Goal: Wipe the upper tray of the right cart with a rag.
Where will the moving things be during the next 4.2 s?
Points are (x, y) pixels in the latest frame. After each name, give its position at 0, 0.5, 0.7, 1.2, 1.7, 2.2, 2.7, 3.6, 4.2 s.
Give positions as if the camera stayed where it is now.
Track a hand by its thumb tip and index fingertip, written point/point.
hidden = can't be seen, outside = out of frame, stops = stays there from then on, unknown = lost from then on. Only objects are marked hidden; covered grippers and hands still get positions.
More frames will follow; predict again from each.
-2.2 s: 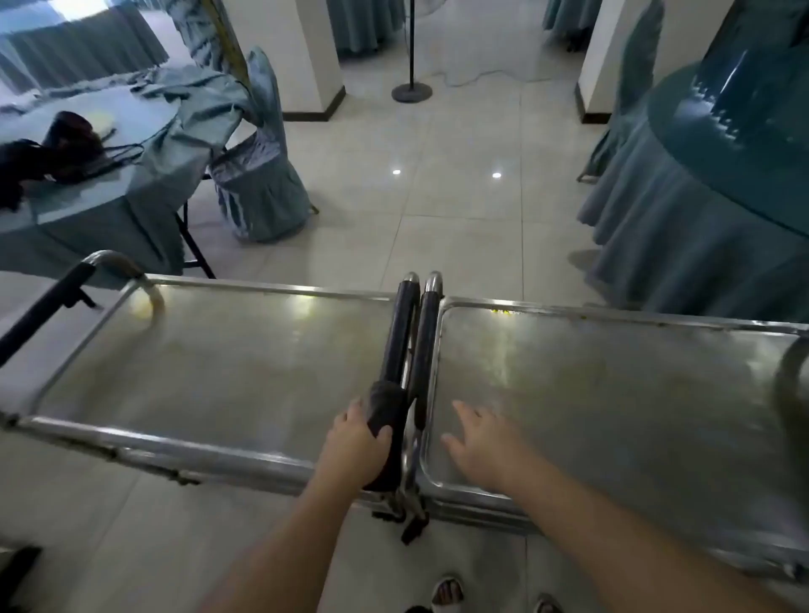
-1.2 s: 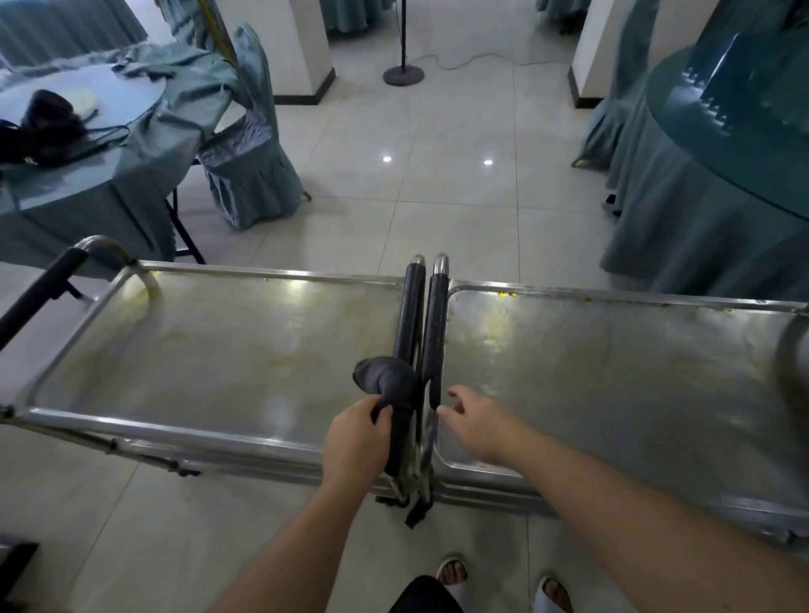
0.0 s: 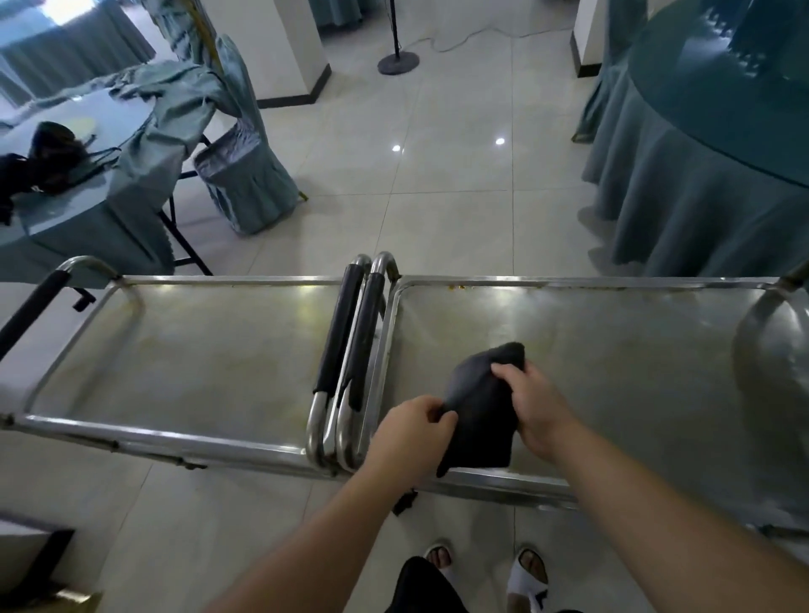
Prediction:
dark gray rag: (482, 407) (449, 346) (411, 413) (414, 400) (416, 295) (429, 435) (451, 304) (490, 445) (517, 310)
left hand: (452, 410)/(451, 411) (374, 319)/(380, 319) (379, 320)/(383, 305) (387, 318)/(379, 294) (386, 321)/(380, 296) (388, 320)/(380, 294) (389, 321)/(380, 295) (394, 324)/(387, 292) (405, 318)/(388, 293)
right hand: (492, 368)/(486, 359) (436, 364)/(436, 346) (386, 445)/(379, 414) (370, 416)/(379, 387) (387, 301)/(394, 283) (406, 455)/(410, 418) (432, 314)/(437, 291) (469, 464)/(473, 423) (489, 310)/(502, 289)

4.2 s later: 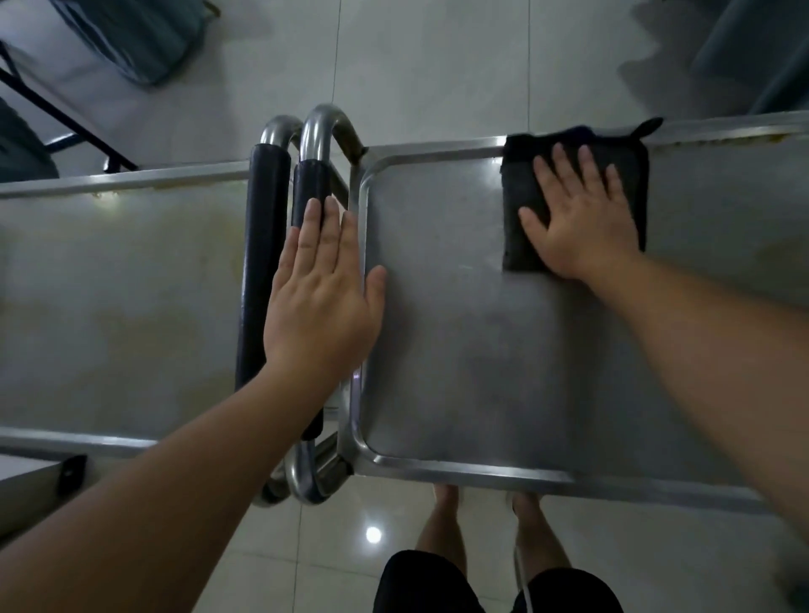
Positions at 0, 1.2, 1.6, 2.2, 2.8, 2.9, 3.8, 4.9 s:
dark gray rag: (575, 200) (665, 198) (692, 300) (535, 436) (565, 425) (668, 407) (554, 334) (607, 232)
right hand: (527, 207)/(546, 160) (616, 202)/(633, 153) (642, 309)/(656, 254) (485, 455)/(502, 394) (526, 445)/(528, 386) (623, 412)/(642, 360) (513, 354)/(519, 297) (560, 243)/(583, 191)

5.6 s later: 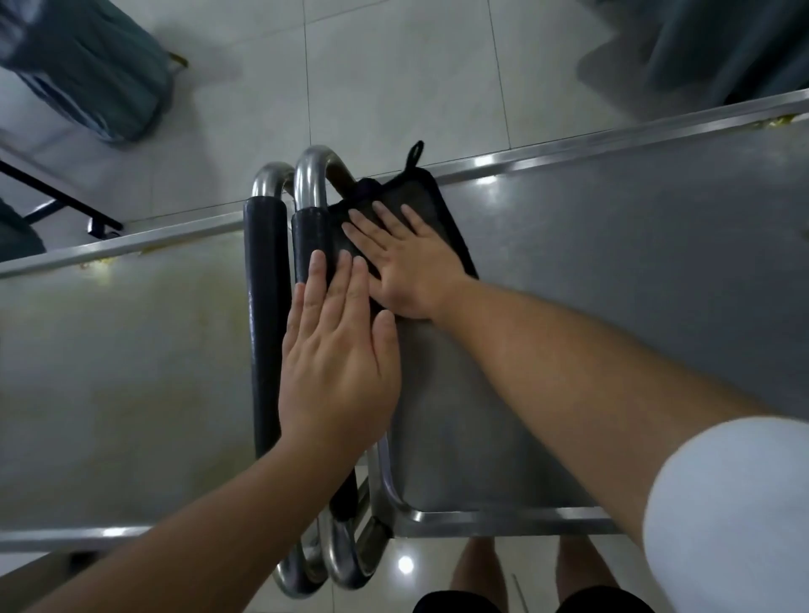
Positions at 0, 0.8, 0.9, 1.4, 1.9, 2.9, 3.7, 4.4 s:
dark gray rag: (402, 234) (407, 235) (410, 260) (520, 434) (690, 459) outside outside (772, 322)
left hand: (380, 307)/(351, 256) (383, 306)/(351, 253) (383, 307)/(356, 252) (405, 320)/(385, 269) (540, 406)/(530, 348) (709, 371)/(662, 321) (686, 300)/(647, 258) (665, 307)/(629, 265)
right hand: (357, 272)/(350, 223) (360, 262)/(372, 214) (366, 296)/(374, 240) (476, 463)/(477, 399) (641, 479)/(648, 411) outside (777, 373)/(748, 310) (717, 343)/(691, 286)

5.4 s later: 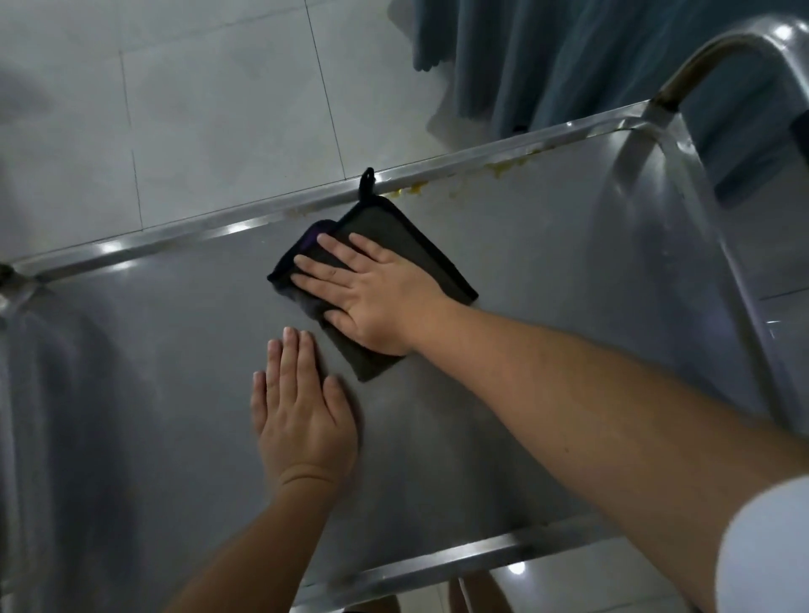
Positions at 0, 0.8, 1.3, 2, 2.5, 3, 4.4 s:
dark gray rag: (372, 281) (553, 223) (436, 201) (681, 241) (743, 465) (606, 177) (492, 189)
right hand: (327, 309)/(301, 267) (488, 211)/(522, 168) (392, 215)/(373, 166) (619, 243)/(639, 190) (683, 482)/(704, 418) (549, 179)/(571, 123) (436, 192)/(460, 137)

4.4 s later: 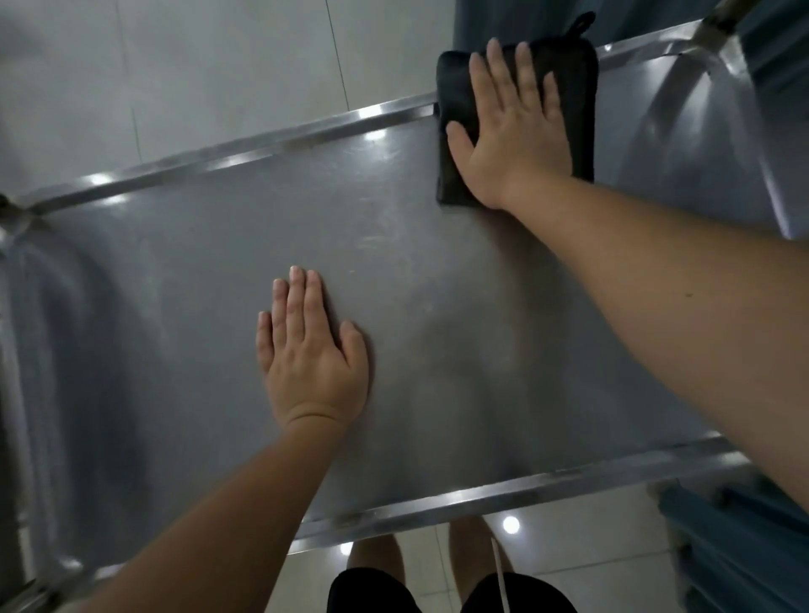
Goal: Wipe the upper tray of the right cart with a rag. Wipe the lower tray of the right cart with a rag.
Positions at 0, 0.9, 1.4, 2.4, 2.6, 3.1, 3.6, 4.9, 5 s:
dark gray rag: (516, 120) (401, 168) (406, 346) (312, 258) (316, 372) (335, 474) (316, 535) outside outside
left hand: (340, 322)/(302, 275) (337, 318)/(302, 273) (293, 326)/(283, 272) (199, 356)/(176, 308) (198, 353)/(174, 305) (182, 387)/(171, 332) (161, 574)/(166, 498) outside outside
right hand: (454, 121)/(483, 59) (346, 185)/(364, 120) (355, 363)/(370, 296) (252, 276)/(277, 213) (265, 393)/(283, 324) (313, 550)/(283, 459) (320, 593)/(275, 529) outside outside

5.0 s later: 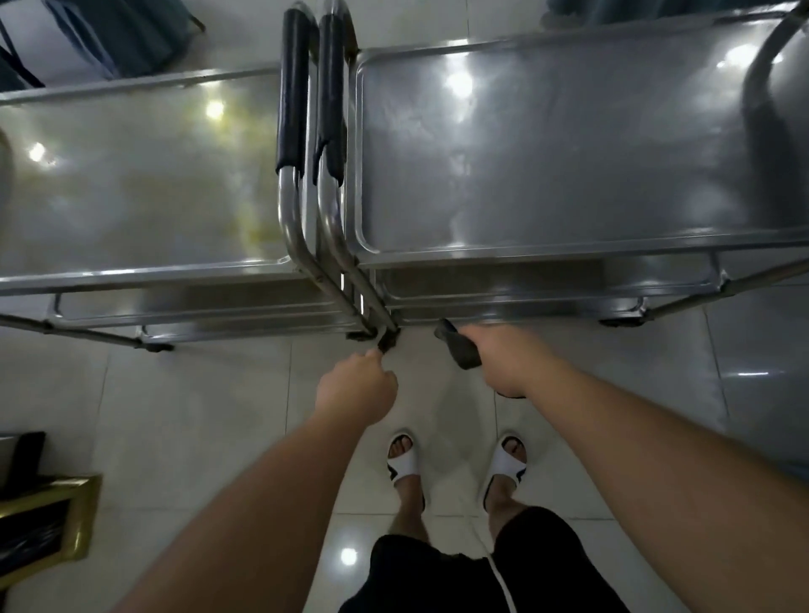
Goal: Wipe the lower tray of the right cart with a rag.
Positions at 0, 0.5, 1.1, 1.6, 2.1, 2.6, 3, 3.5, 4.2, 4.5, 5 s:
dark gray rag: (463, 348) (436, 309) (397, 261) (412, 286) (519, 282) (414, 293) (522, 293) (411, 286) (537, 241) (437, 237) (412, 269)
left hand: (386, 370)/(378, 355) (401, 328)/(391, 321) (371, 274)/(373, 276) (370, 279)/(367, 285) (370, 278)/(366, 278) (371, 279)/(367, 281) stops
right hand: (490, 362)/(460, 335) (445, 316)/(430, 297) (406, 274)/(400, 243) (381, 291)/(378, 269) (489, 274)/(502, 251) (386, 303)/(379, 284) (498, 300)/(501, 278) (386, 292)/(380, 270) (517, 232)/(534, 218) (412, 235)/(420, 215) (387, 274)/(382, 253)

